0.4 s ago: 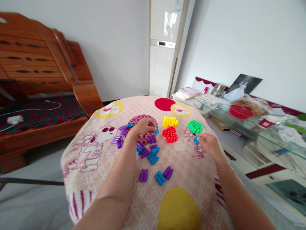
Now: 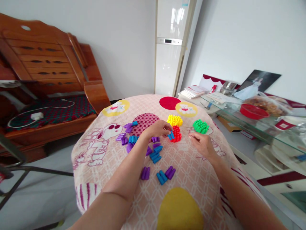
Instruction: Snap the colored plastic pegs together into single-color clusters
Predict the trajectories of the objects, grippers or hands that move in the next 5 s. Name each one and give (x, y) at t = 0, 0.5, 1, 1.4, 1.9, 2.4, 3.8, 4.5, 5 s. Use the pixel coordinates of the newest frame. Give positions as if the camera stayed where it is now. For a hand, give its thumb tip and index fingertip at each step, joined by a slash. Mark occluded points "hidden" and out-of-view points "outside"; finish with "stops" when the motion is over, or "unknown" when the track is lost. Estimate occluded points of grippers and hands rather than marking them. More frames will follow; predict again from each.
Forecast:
blue plastic peg: (171, 135) (165, 144) stops
blue plastic peg: (158, 148) (158, 148) (159, 149) (190, 136) (197, 138) hidden hidden hidden hidden
blue plastic peg: (134, 123) hidden hidden hidden hidden (134, 124) (146, 143) stops
blue plastic peg: hidden hidden hidden hidden hidden hidden hidden (138, 150) (183, 141)
left hand: (170, 133)/(173, 132) (140, 125)/(141, 124) (149, 124)/(150, 122) (148, 124)/(149, 122) (145, 124)/(146, 121) (132, 123)/(132, 119) (144, 142)/(142, 138) (135, 138)/(137, 142) (179, 138)/(177, 142)
right hand: (190, 138)/(188, 138) (191, 137)/(187, 137) (163, 150)/(161, 148) (193, 135)/(192, 135) (198, 138)/(200, 141) (196, 132)/(198, 135) (188, 141)/(187, 144) (188, 141)/(185, 144) (181, 147)/(179, 149)

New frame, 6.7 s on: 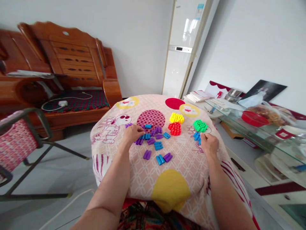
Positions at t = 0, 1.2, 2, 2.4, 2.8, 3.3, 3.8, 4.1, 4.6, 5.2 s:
blue plastic peg: (166, 135) (166, 135) (166, 135) (166, 135) (166, 135) (166, 135) (166, 135) (166, 135) (168, 137) (176, 139)
blue plastic peg: (158, 146) (159, 147) (194, 134) hidden hidden hidden hidden hidden hidden hidden
blue plastic peg: (142, 136) (149, 136) (154, 131) (162, 136) (168, 143) (172, 144) (199, 140) (197, 141) hidden hidden
left hand: (143, 133)/(145, 133) (155, 131)/(154, 128) (156, 134)/(156, 131) (164, 136)/(162, 133) (171, 144)/(170, 136) (174, 142)/(172, 137) (170, 136)/(170, 135) (158, 132)/(159, 129) (166, 139)/(170, 137) (176, 144)/(176, 141)
right hand: (201, 134)/(202, 141) (159, 149)/(161, 148) (194, 136)/(195, 135) (180, 136)/(178, 135) (170, 144)/(168, 142) (176, 143)/(177, 143) (202, 139)/(200, 141) (199, 139)/(199, 142) (199, 133)/(199, 137) (178, 142)/(177, 145)

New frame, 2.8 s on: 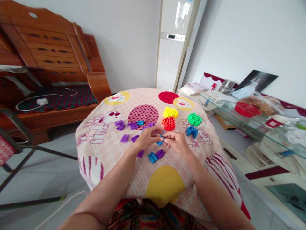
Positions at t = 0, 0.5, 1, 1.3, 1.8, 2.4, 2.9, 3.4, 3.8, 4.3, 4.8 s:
blue plastic peg: (160, 131) (160, 131) (160, 131) (160, 131) (161, 133) (169, 135) (187, 129) (186, 129) hidden hidden hidden
blue plastic peg: (141, 123) (141, 123) (141, 123) (141, 123) (141, 123) (141, 123) (141, 123) (141, 123) (142, 124) (168, 131) (186, 129)
blue plastic peg: (161, 140) (164, 141) (193, 134) (191, 135) hidden hidden hidden hidden hidden hidden hidden
left hand: (164, 140)/(163, 132) (167, 138)/(166, 133) (163, 133)/(163, 131) (150, 128)/(151, 125) (160, 135)/(164, 132) (170, 140)/(169, 136) (167, 138)/(169, 134) (159, 133)/(162, 130) (143, 125)/(146, 123) (172, 133)/(168, 131) (170, 132)/(169, 133)
right hand: (163, 140)/(162, 138) (169, 139)/(170, 139) (196, 133)/(194, 135) (193, 133)/(193, 136) (193, 128)/(193, 131) (171, 138)/(171, 141) (188, 129)/(188, 131) (187, 130)/(187, 132) (181, 133)/(181, 137) (169, 138)/(168, 136) (190, 127)/(190, 128)

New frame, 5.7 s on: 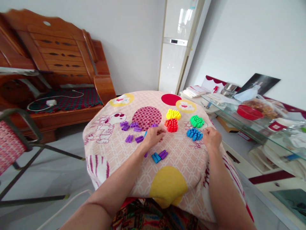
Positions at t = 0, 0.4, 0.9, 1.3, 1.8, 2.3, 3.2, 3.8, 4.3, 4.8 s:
blue plastic peg: (156, 158) (156, 158) (156, 158) (156, 158) (156, 158) (156, 158) (198, 129) hidden hidden hidden
blue plastic peg: (146, 134) (149, 136) (170, 140) (177, 137) (192, 131) hidden hidden hidden hidden hidden
left hand: (163, 134)/(165, 133) (151, 132)/(150, 131) (169, 140)/(172, 135) (169, 140)/(173, 133) (156, 126)/(156, 123) (159, 132)/(161, 131) stops
right hand: (206, 130)/(203, 131) (197, 130)/(195, 131) (171, 139)/(169, 137) (178, 137)/(176, 138) (192, 135)/(190, 137) (158, 155)/(161, 154) (196, 131)/(197, 132) (200, 128)/(200, 131) (199, 128)/(198, 133) (200, 126)/(197, 129)

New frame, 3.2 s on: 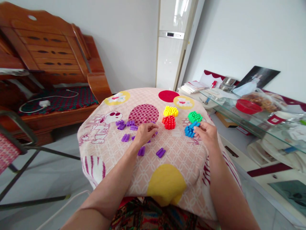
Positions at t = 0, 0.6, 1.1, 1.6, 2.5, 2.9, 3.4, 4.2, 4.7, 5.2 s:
purple plastic peg: hidden hidden hidden hidden (151, 125) (154, 128) (158, 133) (168, 136) (171, 138) (177, 135)
left hand: (157, 130)/(158, 129) (157, 130)/(158, 129) (156, 130)/(158, 129) (157, 131)/(159, 131) (150, 126)/(154, 125) (151, 130)/(156, 126) (157, 130)/(160, 131) (140, 122)/(142, 122) (119, 121)/(121, 114) (123, 122)/(128, 119)
right hand: (194, 127)/(194, 128) (198, 124)/(198, 128) (197, 125)/(197, 129) (198, 122)/(195, 125) (174, 133)/(174, 139) (172, 134)/(173, 140) (162, 141)/(158, 131) (171, 133)/(168, 134) (171, 136)/(169, 135) (179, 137)/(173, 132)

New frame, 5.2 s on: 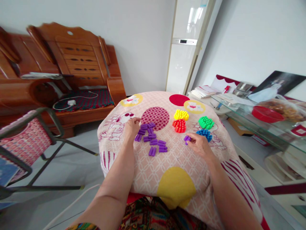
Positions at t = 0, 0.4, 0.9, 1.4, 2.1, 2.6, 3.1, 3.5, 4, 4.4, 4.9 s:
purple plastic peg: (151, 126) (151, 125) (159, 131) (184, 138) (185, 141) stops
purple plastic peg: hidden hidden hidden (151, 125) (151, 125) (152, 126) (172, 133) (174, 137) (181, 138) stops
left hand: (137, 122)/(141, 120) (144, 127)/(146, 124) (161, 127)/(160, 126) (183, 143)/(185, 139) (182, 145)/(184, 140) (155, 125)/(155, 123) (173, 137)/(176, 131) (175, 135)/(174, 134) (176, 137)/(181, 136) (181, 142)/(183, 135) (182, 144)/(183, 136)

